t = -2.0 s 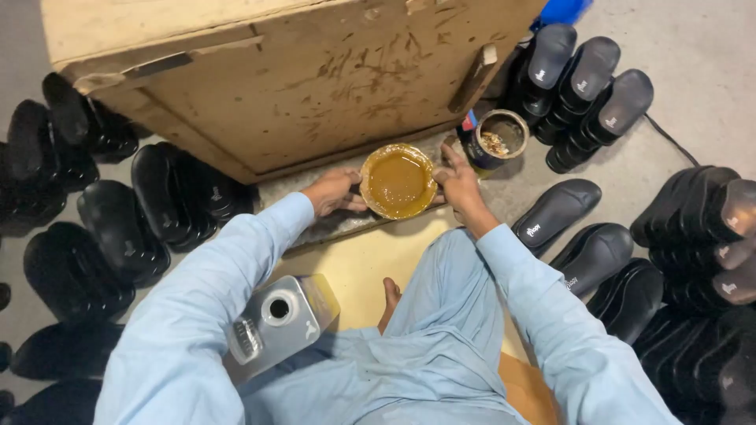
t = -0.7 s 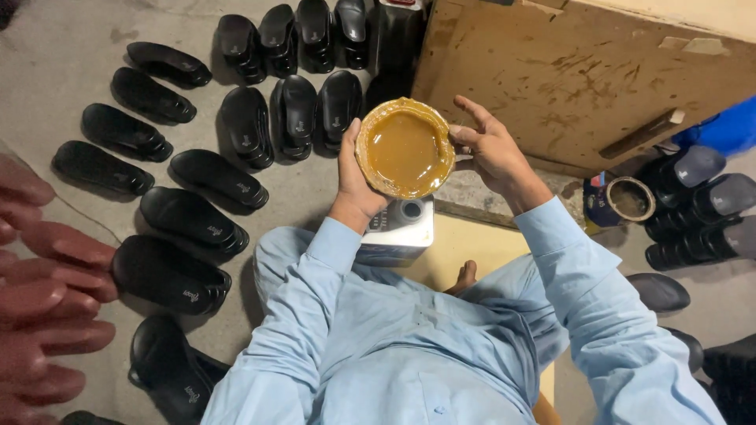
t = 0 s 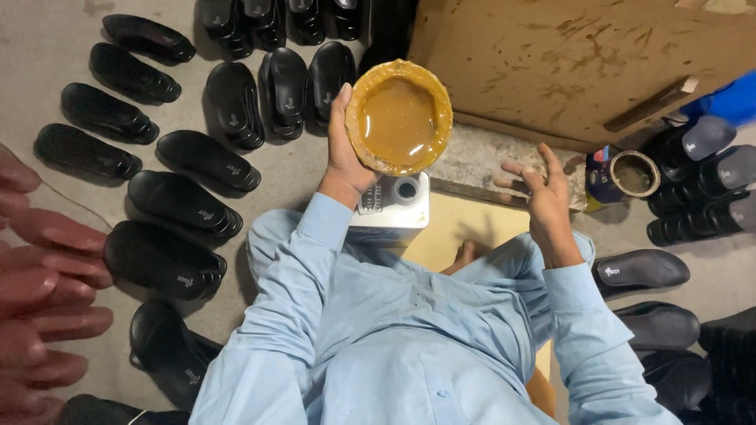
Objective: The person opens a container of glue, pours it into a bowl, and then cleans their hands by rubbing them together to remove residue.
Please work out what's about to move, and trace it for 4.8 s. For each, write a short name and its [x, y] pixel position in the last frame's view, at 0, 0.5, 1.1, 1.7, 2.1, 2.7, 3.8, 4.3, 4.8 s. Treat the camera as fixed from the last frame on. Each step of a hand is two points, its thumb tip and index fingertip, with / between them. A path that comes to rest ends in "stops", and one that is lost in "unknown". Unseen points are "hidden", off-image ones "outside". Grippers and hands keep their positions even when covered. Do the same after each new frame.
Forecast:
yellow glue-coated bowl: [398, 118] [401, 116] [402, 112] [404, 108] [406, 104] [408, 101] [415, 101] [421, 109] [420, 116]
left hand: [342, 81]/[383, 82] [347, 84]/[387, 81] [348, 78]/[390, 75] [347, 73]/[393, 70] [348, 67]/[392, 63] [349, 65]/[396, 60] [355, 68]/[398, 65] [363, 80]/[410, 69] [367, 92]/[410, 86]
right hand: [527, 171]/[543, 148] [526, 201]/[549, 178] [519, 203]/[542, 178] [517, 203]/[540, 179] [515, 204]/[537, 179] [514, 204]/[537, 179] [513, 205]/[536, 179] [513, 205]/[535, 178] [499, 203]/[519, 165]

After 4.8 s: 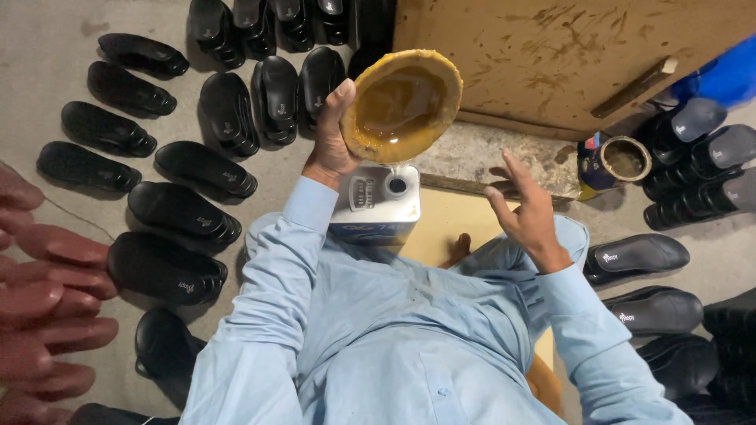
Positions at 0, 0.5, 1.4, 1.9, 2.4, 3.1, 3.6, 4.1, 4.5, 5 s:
yellow glue-coated bowl: [402, 106] [398, 113] [404, 122] [406, 124] [404, 127] [403, 124] [401, 124] [403, 122] [401, 123] [407, 124]
left hand: [347, 85]/[390, 78] [356, 87]/[387, 75] [367, 95]/[396, 87] [368, 96]/[397, 92] [367, 94]/[398, 91] [362, 86]/[400, 88] [366, 89]/[398, 80] [366, 94]/[401, 72] [370, 97]/[406, 71] [370, 102]/[414, 73]
right hand: [489, 191]/[506, 152] [456, 159]/[427, 113] [441, 168]/[416, 108] [433, 172]/[409, 113] [423, 176]/[398, 117] [420, 190]/[388, 152] [423, 189]/[396, 154] [422, 197]/[402, 153] [425, 175]/[411, 125] [413, 186]/[391, 138]

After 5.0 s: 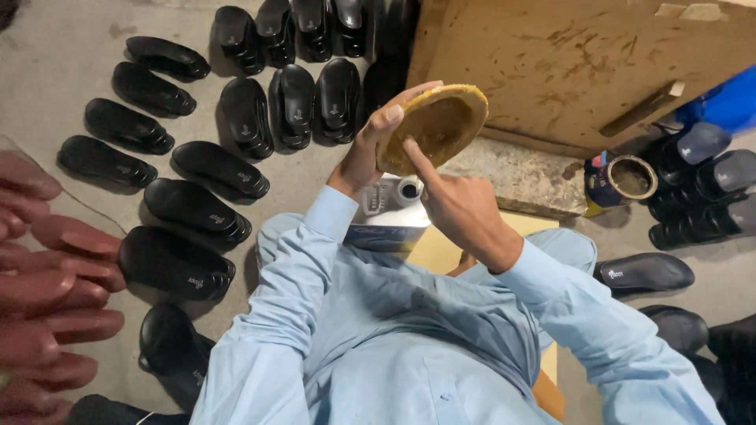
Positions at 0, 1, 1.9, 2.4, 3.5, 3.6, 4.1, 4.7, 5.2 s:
yellow glue-coated bowl: [431, 130] [434, 130] [432, 130] [432, 126] [423, 118] [414, 116] [392, 113] [375, 107] [378, 118]
left hand: [398, 107]/[439, 82] [404, 111]/[439, 85] [401, 115]/[438, 85] [405, 112]/[443, 81] [395, 102]/[420, 76] [384, 98]/[402, 72] [363, 89]/[373, 74] [320, 98]/[338, 80] [320, 111]/[344, 94]
right hand: [430, 192]/[411, 144] [438, 191]/[425, 159] [436, 194]/[422, 165] [474, 176]/[444, 135] [406, 212]/[407, 145] [420, 204]/[410, 143] [426, 194]/[423, 139] [406, 219]/[409, 164] [413, 238]/[414, 192]

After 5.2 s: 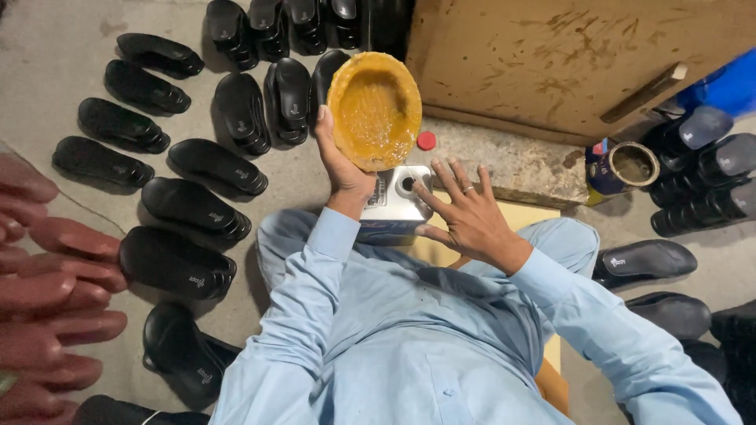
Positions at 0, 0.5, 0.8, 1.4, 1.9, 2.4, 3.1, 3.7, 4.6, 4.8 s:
yellow glue-coated bowl: [374, 111] [388, 103] [382, 94] [389, 91] [340, 78] [321, 99] [334, 107] [368, 31] outside outside
left hand: [315, 106]/[339, 88] [331, 89]/[359, 74] [323, 87]/[349, 68] [342, 91]/[361, 68] [262, 91]/[308, 76] [257, 111]/[295, 99] [267, 114]/[303, 103] [299, 12]/[318, 34] outside outside
right hand: [414, 232]/[414, 185] [450, 160]/[417, 113] [441, 189]/[404, 144] [424, 185]/[409, 152] [444, 191]/[406, 159] [455, 213]/[411, 186] [439, 218]/[409, 188] [448, 208]/[418, 187] [443, 212]/[412, 190] [438, 213]/[412, 191]

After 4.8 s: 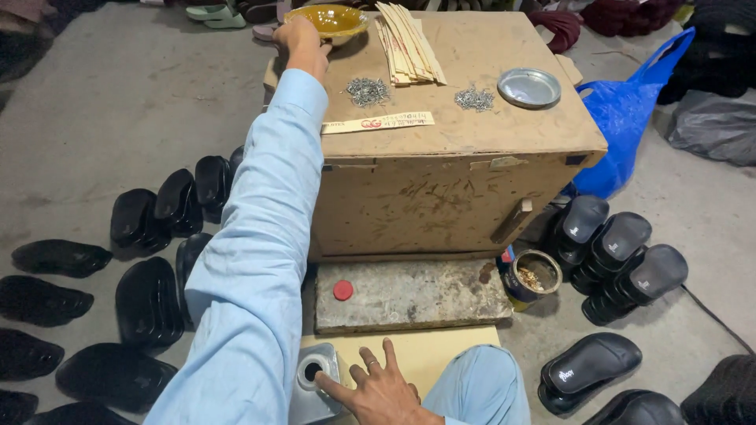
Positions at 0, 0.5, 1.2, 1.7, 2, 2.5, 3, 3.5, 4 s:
rectangular metal glue can: [313, 387] [313, 387] [313, 387] [313, 387] [313, 387] [313, 387] [295, 382] stops
red screw cap: [343, 290] [343, 290] [341, 287] [323, 299] [314, 362] [320, 362] [315, 361] stops
left hand: [285, 35]/[299, 35] [302, 119]/[297, 116] [337, 301]/[342, 278] [325, 312]/[329, 289] [320, 400]/[316, 355] [329, 411]/[318, 363] [317, 422]/[316, 352] stops
right hand: [349, 395]/[317, 376] [363, 389]/[323, 369] [448, 383]/[443, 319] [451, 378]/[457, 321] [420, 379]/[421, 323] [389, 389]/[388, 331] outside/[347, 358] [370, 420]/[342, 354] [359, 396]/[355, 369]

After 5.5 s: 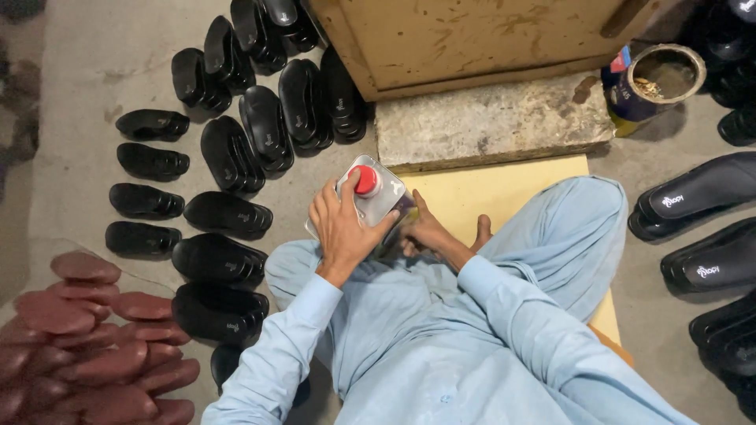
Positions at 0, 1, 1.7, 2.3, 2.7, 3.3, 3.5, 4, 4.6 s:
rectangular metal glue can: [369, 210] [360, 202] stops
right hand: [400, 234]/[414, 193] [397, 242]/[405, 186] [396, 233]/[403, 186] [400, 238]/[409, 185] [405, 255]/[406, 196] [434, 208]/[406, 178] [416, 214]/[405, 182] [406, 229]/[407, 184] [404, 239]/[408, 188]

